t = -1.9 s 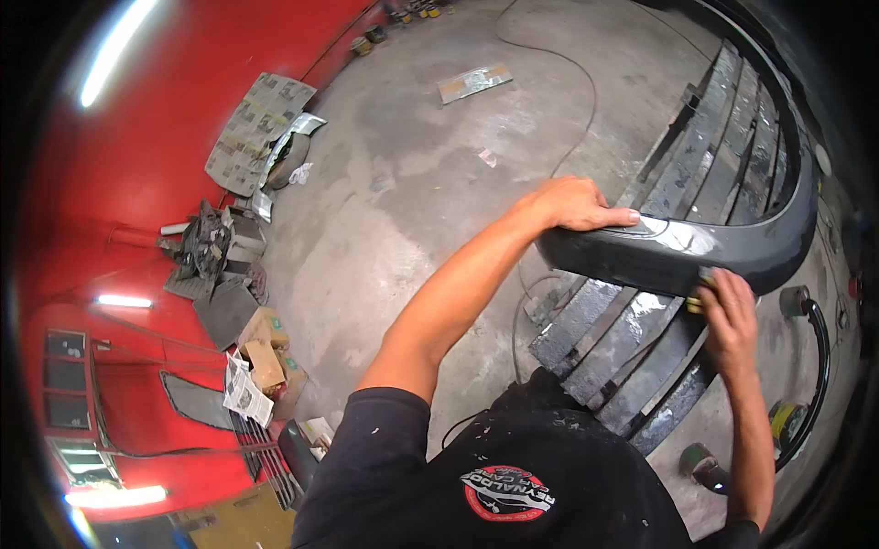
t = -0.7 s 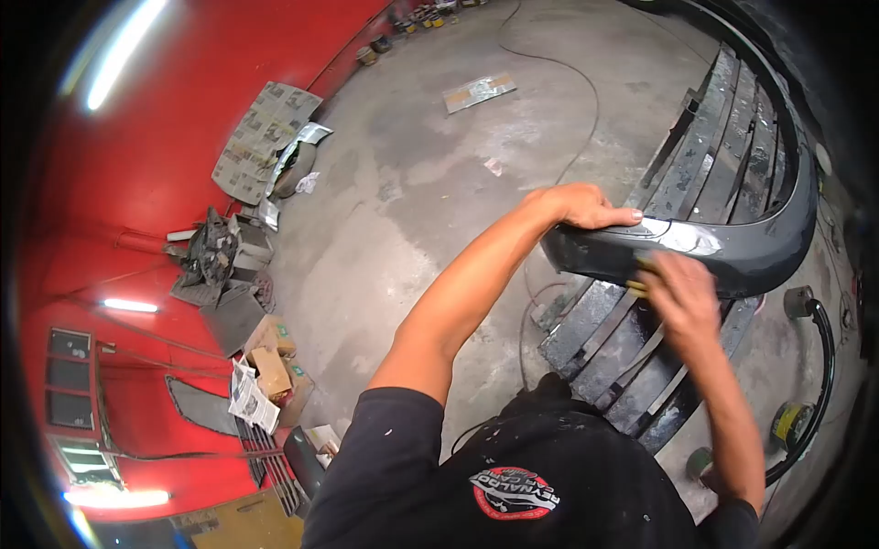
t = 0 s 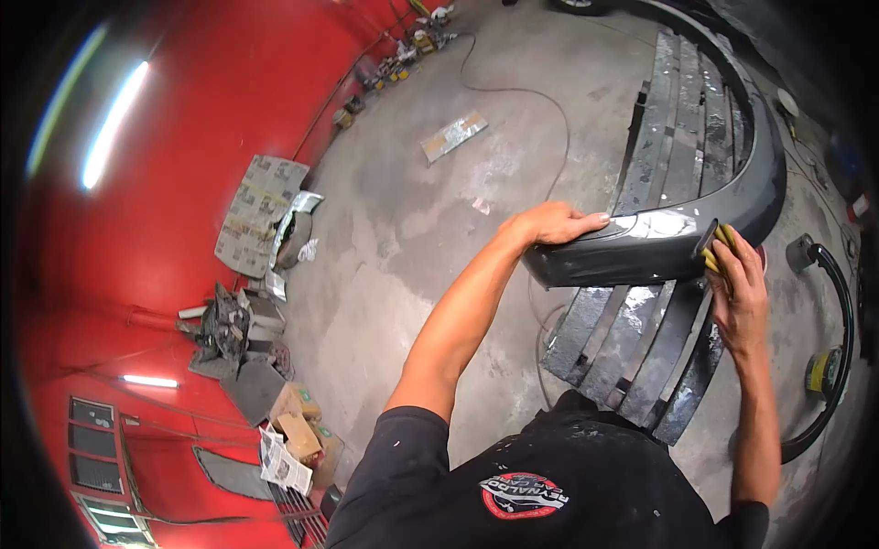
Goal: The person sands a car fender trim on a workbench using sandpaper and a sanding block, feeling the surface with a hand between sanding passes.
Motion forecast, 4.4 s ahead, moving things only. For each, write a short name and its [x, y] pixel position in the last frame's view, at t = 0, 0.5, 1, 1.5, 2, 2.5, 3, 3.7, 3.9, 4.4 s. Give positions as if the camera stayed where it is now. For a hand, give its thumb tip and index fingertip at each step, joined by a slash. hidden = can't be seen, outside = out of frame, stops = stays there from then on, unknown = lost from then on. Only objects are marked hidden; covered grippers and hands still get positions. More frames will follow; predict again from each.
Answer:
yellow and gray sandpaper sheet: [716, 248] [602, 386] [551, 383] [501, 154] [563, 207] [563, 204] [567, 210] [581, 211] [579, 212] [578, 219]
dark brown sanding block: [706, 239] [592, 382] [570, 372] [719, 301] [731, 229] [680, 236] [575, 234] [494, 265] [516, 291] [730, 236]
left hand: [604, 224]/[583, 223] [594, 397]/[590, 384] [539, 382]/[558, 369] [493, 167]/[504, 168] [552, 211]/[556, 218] [550, 206]/[551, 218] [555, 209]/[557, 220] [566, 216]/[571, 227] stops
right hand: [717, 271]/[720, 240] [595, 439]/[609, 399] [570, 420]/[570, 356] [708, 318]/[730, 296] [733, 253]/[742, 233] [678, 264]/[690, 244] [568, 269]/[583, 248] [493, 293]/[501, 274] [499, 311]/[513, 305] [726, 261]/[742, 241]

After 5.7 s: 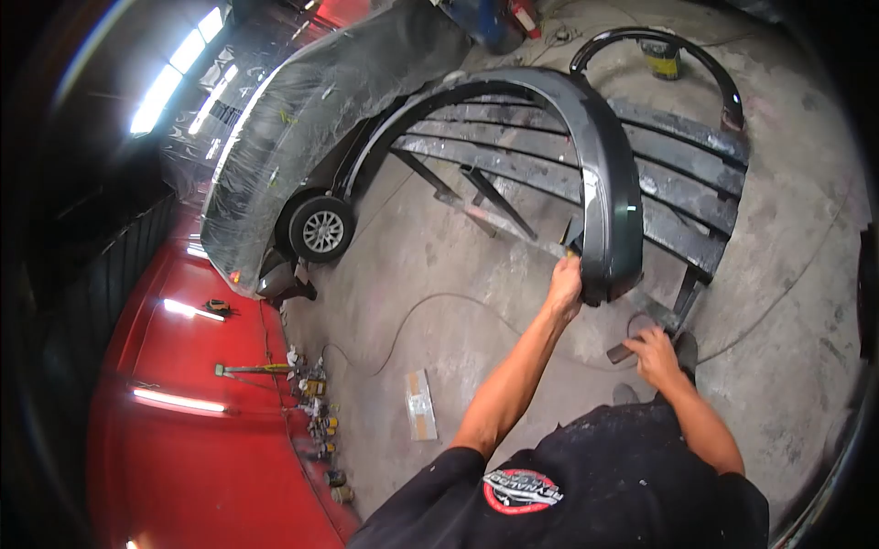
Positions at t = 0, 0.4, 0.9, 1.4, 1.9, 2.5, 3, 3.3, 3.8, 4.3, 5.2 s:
yellow and gray sandpaper sheet: [573, 240] [541, 270] [650, 403] [671, 354] [795, 150] [734, 88] [668, 58] [633, 63] [608, 54] [695, 64] [742, 78]
dark brown sanding block: [621, 353] [691, 364] [742, 362] [812, 251] [777, 153] [723, 71] [652, 44] [614, 57] [594, 55] [689, 59] [732, 72]
left hand: [579, 258]/[590, 254] [542, 277]/[553, 278] [646, 409]/[653, 416] [674, 367]/[676, 372] [791, 159]/[789, 167] [732, 84]/[735, 95] [680, 132]/[681, 152] [683, 125]/[695, 141] outside outside outside
right hand: [644, 355]/[627, 342] [698, 377]/[692, 360] [756, 357]/[745, 353] [819, 257]/[811, 254] [774, 191]/[770, 195] [729, 74]/[715, 69] [658, 47]/[650, 49] [619, 55]/[611, 61] [601, 52]/[591, 56] [695, 60]/[688, 61] [737, 72]/[736, 76]

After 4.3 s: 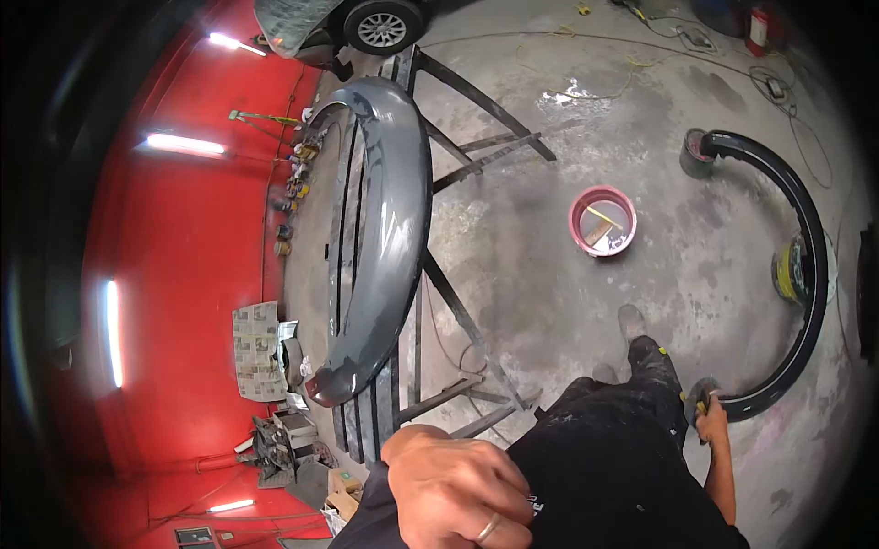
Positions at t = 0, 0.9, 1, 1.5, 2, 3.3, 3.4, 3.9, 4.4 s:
yellow and gray sandpaper sheet: [696, 409] [703, 470] [711, 468] [683, 437] [646, 403] [695, 413] [728, 416] [663, 416] [600, 412]
dark brown sanding block: [709, 397] [717, 454] [726, 452] [688, 387] [637, 372] [686, 376] [722, 378] [653, 393] [589, 402]
left hand: outside outside [656, 536]/outside [706, 389]/[699, 365] [644, 377]/[629, 346] [701, 374]/[692, 345] [730, 380]/[719, 344] outside/[674, 531] outside
right hand: [702, 411]/[708, 394] [711, 466]/[713, 457] [721, 460]/[725, 451] [698, 408]/[701, 376] unknown

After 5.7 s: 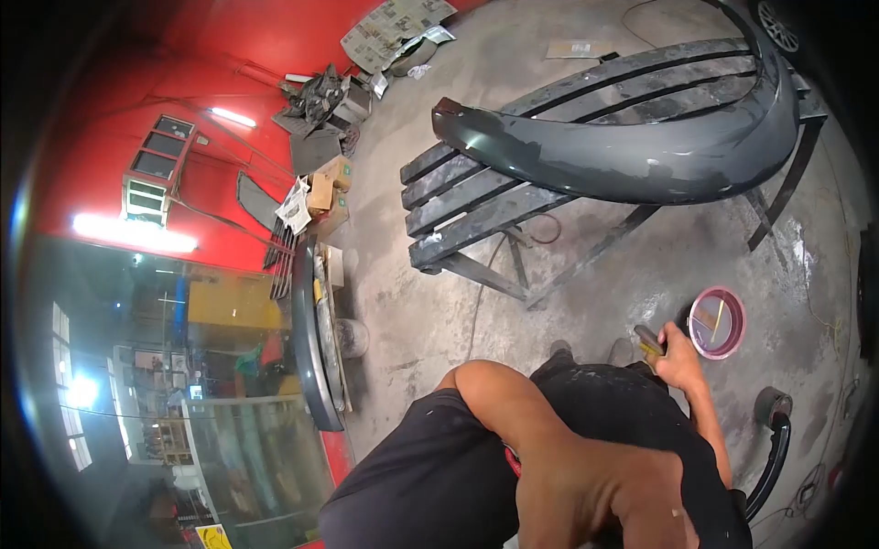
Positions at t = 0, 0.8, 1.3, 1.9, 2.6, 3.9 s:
yellow and gray sandpaper sheet: [648, 351] [642, 342] [640, 340] [640, 333] [642, 333] [647, 331]
dark brown sanding block: [647, 338] [639, 329] [635, 327] [634, 322] [638, 321] [642, 320]
right hand: [649, 361]/[662, 347] [642, 345]/[658, 332] [640, 346]/[653, 329] [641, 339]/[654, 323] stops

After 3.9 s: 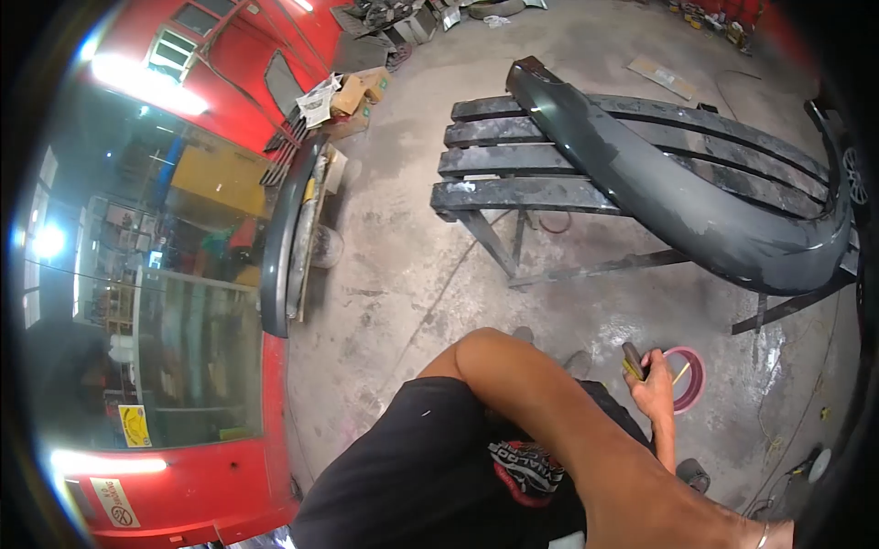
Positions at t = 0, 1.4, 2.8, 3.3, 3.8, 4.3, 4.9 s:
yellow and gray sandpaper sheet: [633, 368] [581, 337] [659, 365] [660, 371] [677, 362] [693, 342] [758, 336]
dark brown sanding block: [633, 355] [586, 328] [664, 357] [666, 361] [683, 356] [698, 338] [761, 329]
left hand: outside [447, 222]/[471, 222] [699, 438]/[676, 439] [700, 339]/[701, 337] [678, 321]/[676, 319] [758, 217]/[740, 226] [805, 259]/[810, 219]
right hand: [628, 375]/[648, 365] [583, 343]/[600, 336] [658, 374]/[673, 367] [661, 378]/[674, 371] [674, 370]/[684, 370] [691, 346]/[702, 348] [756, 341]/[765, 346]

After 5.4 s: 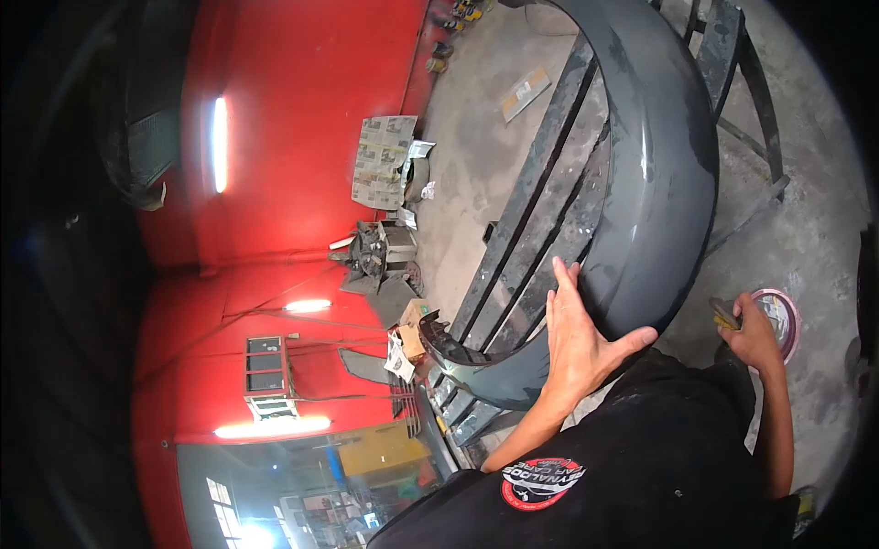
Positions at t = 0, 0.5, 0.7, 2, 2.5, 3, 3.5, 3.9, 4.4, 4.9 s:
yellow and gray sandpaper sheet: [724, 320] [726, 314] [727, 308] [744, 300] [739, 309] [743, 325] [730, 387] [820, 309] [854, 218] hidden
dark brown sanding block: [722, 309] [724, 304] [727, 298] [740, 286] [737, 294] [746, 306] [790, 302] [819, 299] [847, 207] [843, 177]
left hand: [649, 337]/[548, 259] [638, 316]/[558, 245] [632, 333]/[566, 246] [663, 252]/[592, 181] [639, 263]/[572, 216] [639, 269]/[577, 223] [631, 272]/[564, 217] [645, 183]/[568, 174] [622, 165]/[584, 170] [622, 162]/[586, 168]
right hand: [726, 328]/[742, 313] [727, 326]/[743, 309] [730, 320]/[746, 301] [746, 311]/[759, 292] [738, 309]/[753, 289] [733, 324]/[751, 313] [724, 395]/[743, 380] [817, 314]/[826, 296] unknown

